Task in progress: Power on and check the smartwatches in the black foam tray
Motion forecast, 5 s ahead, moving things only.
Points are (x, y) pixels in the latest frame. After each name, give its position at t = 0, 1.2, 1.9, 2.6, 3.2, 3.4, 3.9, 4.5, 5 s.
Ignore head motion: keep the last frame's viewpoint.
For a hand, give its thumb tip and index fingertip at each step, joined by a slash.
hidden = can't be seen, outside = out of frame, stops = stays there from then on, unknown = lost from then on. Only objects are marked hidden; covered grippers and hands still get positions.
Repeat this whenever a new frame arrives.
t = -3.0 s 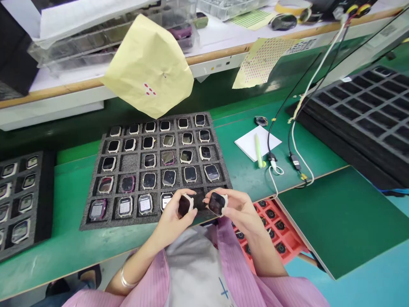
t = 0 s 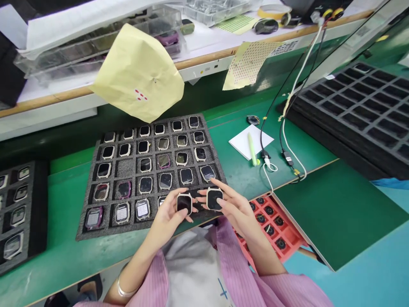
silver-cased smartwatch: (184, 204) (182, 209) (180, 209) (179, 211) (184, 204) (184, 205) (184, 205) (185, 205) (189, 201)
silver-cased smartwatch: (215, 199) (216, 205) (215, 206) (216, 210) (213, 198) (214, 199) (216, 202) (217, 195) (218, 203)
left hand: (188, 207)/(187, 190) (190, 211)/(190, 197) (189, 211)/(188, 197) (188, 212)/(186, 198) (183, 205)/(185, 188) (184, 205)/(186, 189) (185, 208)/(186, 191) (189, 203)/(189, 191) (199, 214)/(192, 188)
right hand: (218, 199)/(212, 179) (222, 211)/(214, 193) (220, 213)/(213, 194) (221, 215)/(213, 196) (218, 198)/(209, 179) (217, 199)/(210, 180) (214, 201)/(209, 181) (217, 202)/(210, 184) (207, 173)/(205, 168)

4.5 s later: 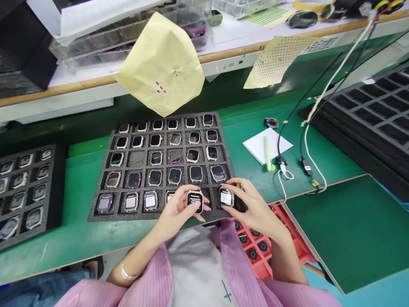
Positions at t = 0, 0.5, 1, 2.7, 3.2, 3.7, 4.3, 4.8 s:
silver-cased smartwatch: (195, 202) (199, 199) (197, 194) hidden hidden (200, 207) (205, 200) (203, 200)
silver-cased smartwatch: (226, 197) (229, 209) stops
silver-cased smartwatch: (218, 174) (218, 173) (241, 167) (233, 199) (235, 197) (246, 197) (231, 187) (229, 191)
left hand: (200, 201)/(199, 189) (208, 213)/(203, 186) (207, 206)/(203, 180) unknown
right hand: (226, 204)/(221, 185) (219, 173)/(217, 168) (235, 166)/(232, 162) (238, 203)/(224, 185) (241, 196)/(223, 185) (257, 205)/(235, 183) (234, 189)/(226, 169) (230, 192)/(224, 174)

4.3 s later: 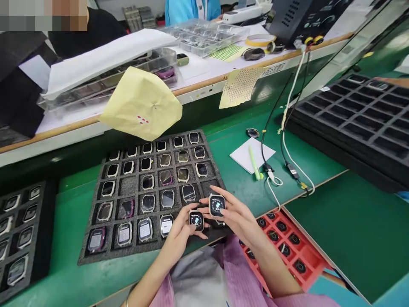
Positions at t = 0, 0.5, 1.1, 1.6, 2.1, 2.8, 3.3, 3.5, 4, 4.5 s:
silver-cased smartwatch: (196, 221) (194, 222) (196, 224) (199, 231) (191, 235) (191, 236) (191, 237) (192, 238) (193, 240) (189, 236)
silver-cased smartwatch: (217, 206) (215, 210) (212, 196) hidden hidden (206, 206) stops
silver-cased smartwatch: (188, 194) (188, 194) (188, 194) (189, 196) (205, 201) (206, 215) (209, 217) stops
left hand: (194, 222)/(197, 204) (198, 227)/(196, 207) (203, 231)/(199, 212) (207, 242)/(204, 223) (201, 241)/(197, 224) (201, 239)/(200, 224) (201, 241)/(201, 227) (199, 242)/(200, 229) (201, 243)/(203, 228) (196, 239)/(199, 224)
right hand: (220, 207)/(211, 186) (216, 210)/(209, 192) (210, 206)/(205, 187) (186, 196)/(194, 194) (194, 199)/(194, 182) (207, 223)/(198, 202) (212, 225)/(200, 204) (214, 225)/(202, 205) stops

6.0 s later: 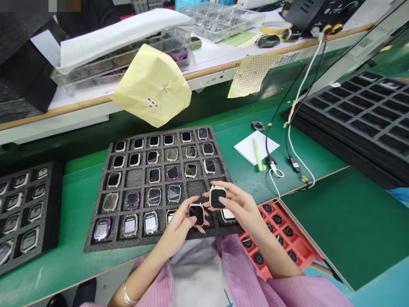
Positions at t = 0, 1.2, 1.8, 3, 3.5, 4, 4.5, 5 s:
silver-cased smartwatch: (196, 215) (193, 220) (192, 220) (194, 224) (202, 222) stops
silver-cased smartwatch: (218, 198) (213, 207) (215, 208) (215, 205) (221, 205) (216, 198) (223, 204) (220, 204)
left hand: (196, 216)/(200, 197) (201, 225)/(203, 211) (201, 226)/(202, 212) (203, 233)/(197, 203) (205, 226)/(207, 205) (210, 228)/(204, 210) (212, 225)/(207, 212) (208, 228)/(209, 215)
right hand: (219, 196)/(213, 183) (220, 212)/(211, 196) (221, 211)/(210, 195) (220, 202)/(211, 186) (225, 205)/(217, 185) (224, 200)/(215, 181) (229, 205)/(218, 190) (226, 206)/(214, 190)

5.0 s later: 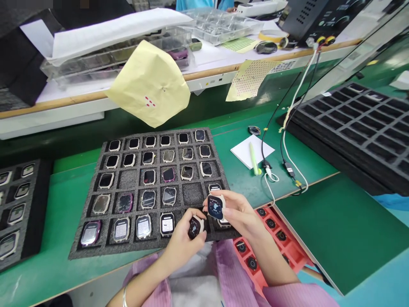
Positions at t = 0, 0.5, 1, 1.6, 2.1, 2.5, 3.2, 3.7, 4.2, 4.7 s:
silver-cased smartwatch: (196, 227) (195, 226) (195, 226) (195, 226) (195, 222) (195, 222) (192, 219) (190, 221) (195, 219) (193, 221)
silver-cased smartwatch: (216, 207) (215, 208) (215, 207) (218, 206) (217, 199) (216, 202) (215, 199) (194, 192) stops
left hand: (203, 232)/(204, 218) (204, 231)/(203, 218) (203, 232)/(203, 218) (202, 230)/(202, 218) (197, 225)/(198, 205) (194, 222)/(199, 206) (192, 219)/(195, 203) (195, 218)/(196, 205) (204, 230)/(199, 202) (172, 213)/(165, 194)
right hand: (222, 209)/(210, 192) (220, 210)/(210, 193) (220, 210)/(210, 193) (223, 208)/(213, 192) (222, 200)/(213, 181) (219, 199)/(211, 183) (213, 209)/(210, 179) (197, 198)/(188, 181) (203, 192)/(198, 182) (177, 196)/(173, 193)

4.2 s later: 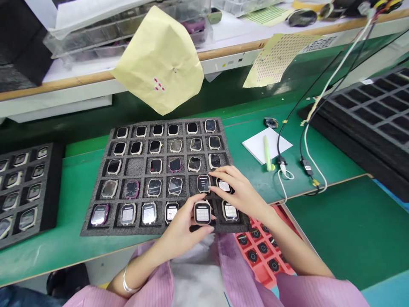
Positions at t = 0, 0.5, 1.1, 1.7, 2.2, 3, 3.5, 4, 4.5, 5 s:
silver-cased smartwatch: (175, 185) (175, 185) (178, 190) (178, 156) (179, 178) (184, 174) (182, 179) (180, 178) (168, 169) (168, 168)
silver-cased smartwatch: (154, 187) (154, 187) (154, 187) (152, 190) (137, 176) (143, 184) (146, 201) (141, 192) (144, 174) (143, 173)
left hand: (211, 223)/(206, 195) (178, 204)/(172, 184) (143, 191)/(133, 186) (162, 190)/(160, 190) (146, 161)/(159, 160) (154, 178)/(171, 179) (154, 197)/(178, 205) (150, 196)/(171, 193) (163, 179)/(159, 168) (158, 176)/(158, 163)
right hand: (212, 186)/(207, 175) (184, 187)/(180, 184) (178, 195)/(176, 187) (172, 157)/(177, 153) (160, 184)/(168, 184) (160, 183)/(163, 183) (161, 198)/(160, 188) (157, 193)/(154, 184) (164, 172)/(165, 163) (170, 168)/(161, 157)

